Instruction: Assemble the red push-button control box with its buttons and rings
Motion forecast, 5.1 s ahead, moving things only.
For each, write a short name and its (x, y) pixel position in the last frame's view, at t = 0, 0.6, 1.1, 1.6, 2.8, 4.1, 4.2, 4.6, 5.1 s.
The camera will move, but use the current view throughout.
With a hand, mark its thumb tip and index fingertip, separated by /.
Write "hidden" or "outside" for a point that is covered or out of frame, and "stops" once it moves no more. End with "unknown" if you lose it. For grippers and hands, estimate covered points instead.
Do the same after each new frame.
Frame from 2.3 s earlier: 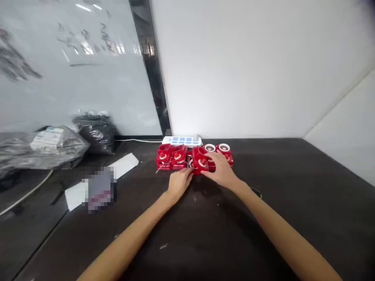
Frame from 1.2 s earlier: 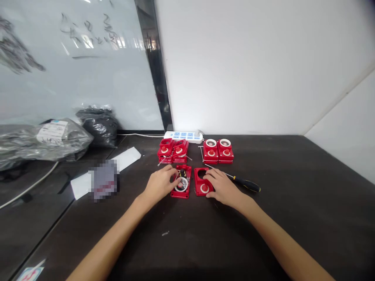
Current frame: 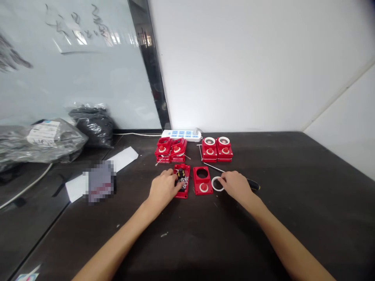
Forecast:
red box cover with button: (203, 180) (203, 180) (203, 180) (203, 180) (200, 183) (198, 178) (196, 174) (190, 169) (199, 178)
red box base: (182, 181) (182, 182) (182, 182) (182, 182) (182, 182) (191, 176) (189, 178) (184, 170) (190, 186)
white plastic ring: (218, 183) (221, 175) stops
clear round disc: hidden (192, 183) (219, 185) hidden hidden hidden hidden hidden (223, 187)
black round button with red center: hidden hidden (177, 176) (157, 175) (166, 184) stops
small metal T-shaped hammer: hidden hidden hidden (174, 182) (167, 178) hidden hidden (172, 177) (172, 177)
bunch of small metal screws: (184, 184) (188, 186) (191, 187) stops
left hand: (181, 182)/(175, 184) (190, 180)/(187, 184) (179, 184)/(177, 186) (165, 175)/(162, 177) (162, 188)/(158, 196) (187, 177)/(187, 169) (183, 178)/(182, 172) (180, 184)/(182, 179) (185, 182)/(184, 172)
right hand: (221, 177)/(224, 182) (198, 183)/(195, 178) (224, 183)/(223, 185) (204, 181)/(202, 183) (196, 177)/(193, 178) (193, 178)/(194, 167) (191, 179)/(195, 167) (187, 181)/(196, 161) (196, 171)/(190, 180)

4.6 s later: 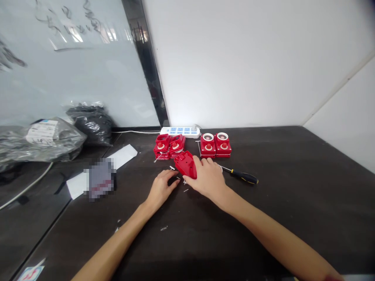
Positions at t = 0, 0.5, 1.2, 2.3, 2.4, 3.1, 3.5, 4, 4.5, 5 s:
red box cover with button: (189, 165) (197, 173) (200, 175) (204, 169) (202, 171) (208, 177) (206, 181) stops
red box base: (182, 165) (188, 181) (176, 186) (185, 182) stops
left hand: (179, 179)/(180, 175) (183, 177)/(182, 168) (174, 179)/(177, 174) (184, 176)/(183, 170) (182, 174)/(182, 167) (181, 173)/(183, 164) (184, 175)/(184, 170) (165, 164)/(167, 161) (167, 181)/(168, 173) (165, 179)/(166, 181)
right hand: (186, 176)/(194, 157) (193, 166)/(188, 175) (204, 177)/(198, 167) (207, 168)/(205, 170) (205, 170)/(203, 171) (208, 172)/(208, 177) (209, 175)/(206, 177) (222, 183)/(232, 178) (218, 181)/(223, 176) (217, 180)/(222, 175)

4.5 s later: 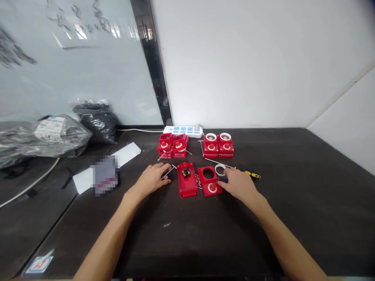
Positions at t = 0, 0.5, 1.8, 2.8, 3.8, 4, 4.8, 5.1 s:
white plastic ring: (221, 169) (221, 169) (221, 169) hidden hidden (221, 170) (211, 168) (211, 173)
clear round disc: (222, 179) (223, 176) (221, 173) (199, 169) (186, 169) (187, 169) hidden hidden
black round button with red center: (166, 177) (165, 177) (188, 168) stops
left hand: (169, 179)/(170, 172) (168, 178)/(168, 180) (187, 170)/(190, 167) (181, 173)/(184, 165) (173, 174)/(185, 167) (174, 173)/(184, 168) (192, 176)/(198, 169) (201, 174)/(201, 167)
right hand: (220, 181)/(225, 176) (219, 180)/(224, 175) (216, 176)/(219, 171) (198, 176)/(197, 164) (201, 164)/(198, 160) (222, 171)/(219, 171) (214, 168)/(213, 170) (215, 168)/(210, 170)

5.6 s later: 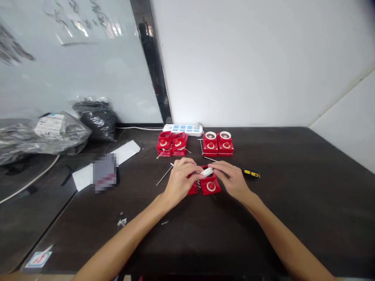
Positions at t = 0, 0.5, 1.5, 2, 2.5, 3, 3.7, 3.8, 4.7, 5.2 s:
left hand: (203, 174)/(203, 174) (199, 175)/(208, 176) (207, 196)/(213, 191) (208, 199)/(214, 191) (208, 199)/(214, 191) (208, 198)/(213, 192) (206, 201)/(214, 192) stops
right hand: (216, 170)/(208, 167) (210, 182)/(207, 173) (211, 176)/(207, 166) (212, 178)/(206, 167) (211, 176)/(206, 165) (211, 178)/(207, 166) (207, 175)/(210, 163) (211, 177)/(204, 166) (206, 173)/(214, 167) (207, 179)/(206, 165)

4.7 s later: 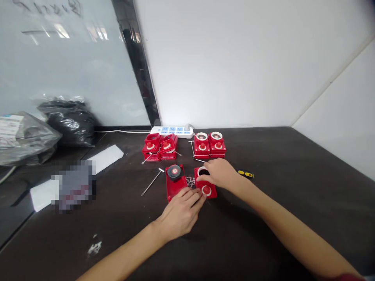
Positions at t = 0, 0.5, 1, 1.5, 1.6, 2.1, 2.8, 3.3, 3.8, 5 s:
red box cover with button: (205, 183) (205, 183) (206, 184) (206, 183) (206, 183) (206, 185) (205, 184) (205, 183) (207, 181) (194, 181)
white plastic ring: (204, 173) (204, 173) (205, 173) (205, 174) (205, 174) (205, 174) (204, 173) (205, 174) (206, 171) (196, 169)
left hand: (199, 210)/(209, 197) (199, 210)/(209, 197) (199, 211)/(209, 198) (199, 210)/(209, 198) (198, 210)/(208, 198) (198, 212)/(208, 199) (199, 213)/(208, 198) (199, 212)/(208, 198) (200, 211)/(210, 199) (167, 178)/(169, 166)
right hand: (199, 177)/(206, 170) (200, 183)/(198, 169) (197, 177)/(207, 169) (205, 184)/(199, 170) (205, 183)/(201, 172) (198, 180)/(209, 171) (198, 174)/(208, 171) (202, 181)/(204, 171) (204, 177)/(205, 167) (195, 178)/(189, 161)

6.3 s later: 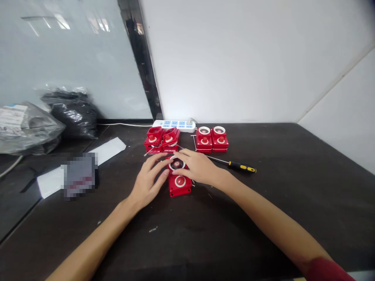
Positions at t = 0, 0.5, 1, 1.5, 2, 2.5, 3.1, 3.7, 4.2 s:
red box cover with button: (179, 174) (186, 170) (192, 163) (188, 169) (188, 169) (184, 170) (177, 176) stops
white plastic ring: (177, 163) (185, 159) (192, 151) (187, 157) (187, 157) (183, 158) (175, 164) stops
left hand: (166, 171)/(172, 162) (171, 171)/(169, 155) (177, 174)/(174, 153) (174, 171)/(173, 154) (173, 173)/(169, 149) (166, 169)/(163, 148) (164, 167)/(166, 160) (167, 168)/(171, 160) (168, 168)/(172, 160)
right hand: (172, 172)/(170, 155) (181, 170)/(180, 154) (189, 161)/(188, 148) (183, 168)/(183, 155) (183, 168)/(183, 156) (179, 168)/(179, 155) (170, 174)/(172, 161) stops

